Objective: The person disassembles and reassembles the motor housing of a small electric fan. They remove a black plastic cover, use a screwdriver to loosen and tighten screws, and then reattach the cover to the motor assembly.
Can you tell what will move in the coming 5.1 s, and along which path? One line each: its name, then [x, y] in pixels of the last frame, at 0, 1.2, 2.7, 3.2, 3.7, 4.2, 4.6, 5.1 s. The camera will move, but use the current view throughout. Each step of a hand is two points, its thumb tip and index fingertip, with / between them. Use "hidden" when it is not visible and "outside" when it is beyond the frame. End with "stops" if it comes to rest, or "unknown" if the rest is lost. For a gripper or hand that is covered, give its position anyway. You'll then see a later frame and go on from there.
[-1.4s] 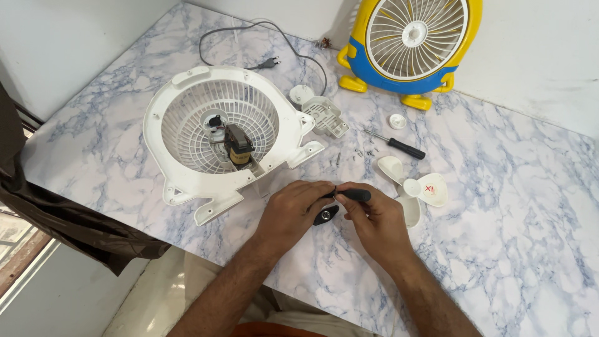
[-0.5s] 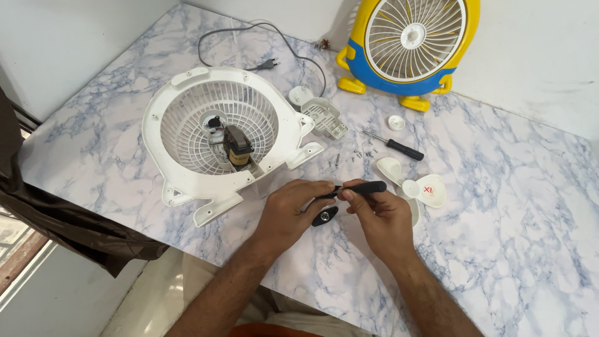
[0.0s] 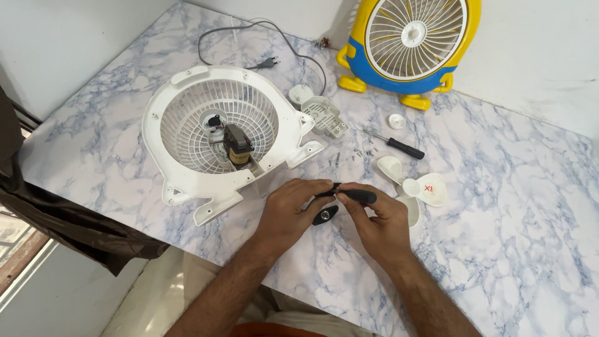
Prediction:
black-handled screwdriver: [357, 195] [384, 188] [360, 201] [352, 205] stops
left hand: [330, 201]/[329, 185] [329, 196]/[324, 169] [328, 196]/[322, 163] [326, 198]/[330, 179] stops
right hand: [343, 200]/[341, 188] [368, 187]/[368, 180] [343, 202]/[348, 192] [337, 205]/[343, 192] stops

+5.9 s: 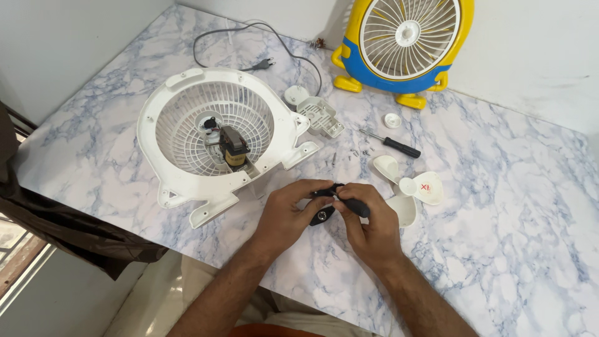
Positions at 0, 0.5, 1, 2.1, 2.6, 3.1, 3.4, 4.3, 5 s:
black-handled screwdriver: [353, 204] [386, 202] [374, 192] [366, 195] [358, 195] [354, 202] [351, 206] [349, 194] [351, 189]
right hand: [338, 203]/[345, 193] [369, 194]/[375, 187] [361, 193]/[363, 184] [352, 195]/[352, 186] [346, 197]/[359, 182] [345, 208]/[348, 192] [364, 227]/[346, 206] [368, 210]/[351, 193] [369, 204]/[361, 194]

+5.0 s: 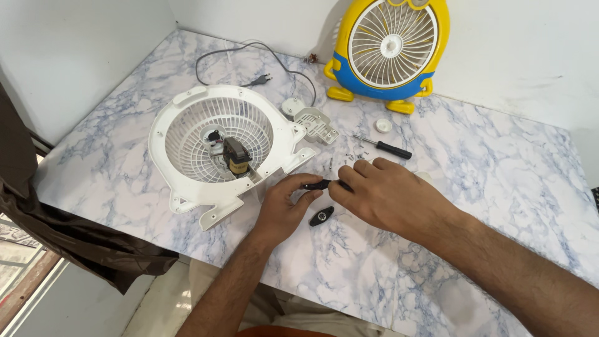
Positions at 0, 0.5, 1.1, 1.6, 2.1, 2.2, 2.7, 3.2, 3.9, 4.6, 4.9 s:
black-handled screwdriver: [343, 185] [350, 183] [356, 181] [351, 182] [347, 180] [347, 179] [343, 177] [338, 179] [345, 178] [351, 178] [350, 184]
right hand: [361, 198]/[353, 189] [359, 194]/[347, 179] [358, 195]/[353, 182] [349, 199]/[335, 184] [342, 198]/[332, 183] [341, 196]/[334, 181] [340, 186]/[341, 175] [335, 187]/[335, 175] [328, 207]/[334, 191] [355, 187]/[360, 182] [350, 194]/[358, 189]

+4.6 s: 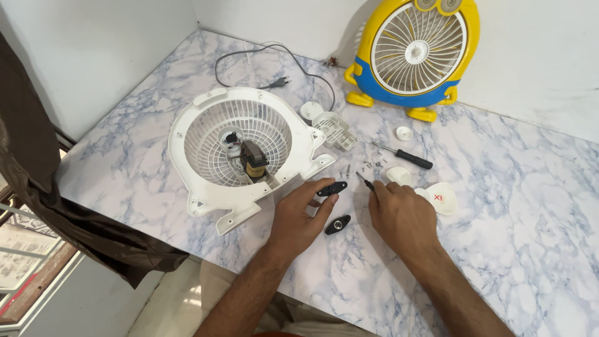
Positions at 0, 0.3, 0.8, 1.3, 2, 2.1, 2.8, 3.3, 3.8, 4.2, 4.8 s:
black-handled screwdriver: [369, 185] [367, 191] [368, 196] [369, 202] [369, 202] [369, 202] [369, 202] [369, 202] [369, 202] [369, 202] hidden
black oval motor bearing cover: [332, 188] [339, 192] [335, 202] [295, 153] [282, 136] [284, 135] [286, 134] [286, 135] [286, 135] [283, 126] [272, 129]
fan motor with yellow coil: [254, 159] [254, 159] [254, 159] [254, 159] [257, 164] [255, 164] [253, 167] [253, 162] [256, 166] [247, 147] [248, 143]
white fan housing with grille: [241, 152] [241, 152] [241, 152] [241, 152] [241, 152] [241, 152] [241, 158] [244, 160] [241, 164] stops
left hand: [335, 198]/[335, 180] [339, 203]/[338, 184] [330, 216]/[334, 196] [237, 135]/[244, 122] [245, 160]/[262, 147] [244, 160]/[259, 149] [234, 161]/[249, 152] [246, 184]/[265, 148] [257, 184]/[267, 165] [259, 153]/[257, 145] [239, 117]/[245, 127]
right hand: [373, 195]/[378, 190] [367, 201]/[375, 196] [347, 210]/[335, 180] [305, 162]/[299, 142] [289, 139]/[279, 128] [293, 139]/[283, 128] [296, 138]/[283, 126] [295, 139]/[285, 128] [295, 140]/[286, 127] [293, 133]/[286, 120] [280, 136]/[274, 120]

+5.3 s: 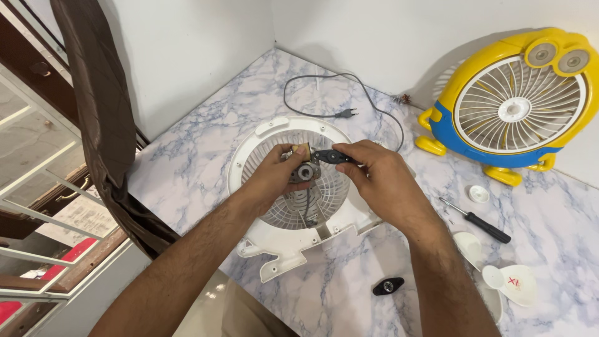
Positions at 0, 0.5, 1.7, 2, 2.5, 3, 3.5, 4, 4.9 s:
black oval motor bearing cover: [331, 156] [334, 156] [311, 157] [310, 161] [307, 165] stops
left hand: [301, 146]/[303, 152] [297, 146]/[303, 153] [283, 135]/[302, 146] [286, 134]/[304, 147] [303, 143]/[299, 144] [301, 153]/[297, 145] [300, 149]/[299, 147] [299, 151]/[301, 146] [290, 161]/[299, 140]
right hand: [339, 168]/[334, 148] [341, 167]/[336, 149] [324, 166]/[314, 148] [321, 168]/[310, 153] [321, 169]/[312, 154] [321, 169]/[316, 153] [324, 167]/[315, 154] [322, 171]/[313, 150] [321, 167]/[317, 147]

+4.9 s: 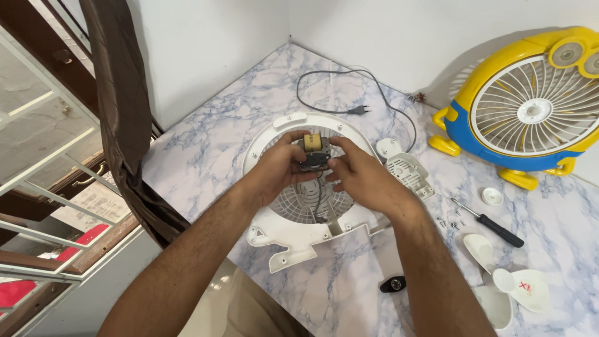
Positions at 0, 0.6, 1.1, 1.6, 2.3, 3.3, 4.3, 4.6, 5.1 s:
black oval motor bearing cover: [316, 160] [318, 159] [321, 155] [322, 156] [309, 153] [298, 160] [294, 165] [286, 158] [296, 160]
fan motor with yellow coil: [314, 153] [314, 153] [317, 149] [322, 154] [315, 158] [313, 174] [308, 174] [301, 166] [310, 171]
left hand: [301, 156]/[310, 135] [311, 155]/[307, 136] [308, 156]/[303, 122] [316, 180]/[316, 131] [309, 180]/[294, 136] [304, 161]/[307, 147] [307, 174]/[309, 153] [301, 168]/[296, 140] [315, 167]/[310, 148]
right hand: [332, 162]/[329, 142] [329, 153]/[326, 139] [332, 150]/[330, 136] [332, 148]/[330, 135] [316, 173]/[317, 143] [338, 173]/[331, 162] [331, 180]/[323, 169] [362, 181]/[353, 164] [412, 276]/[404, 261]

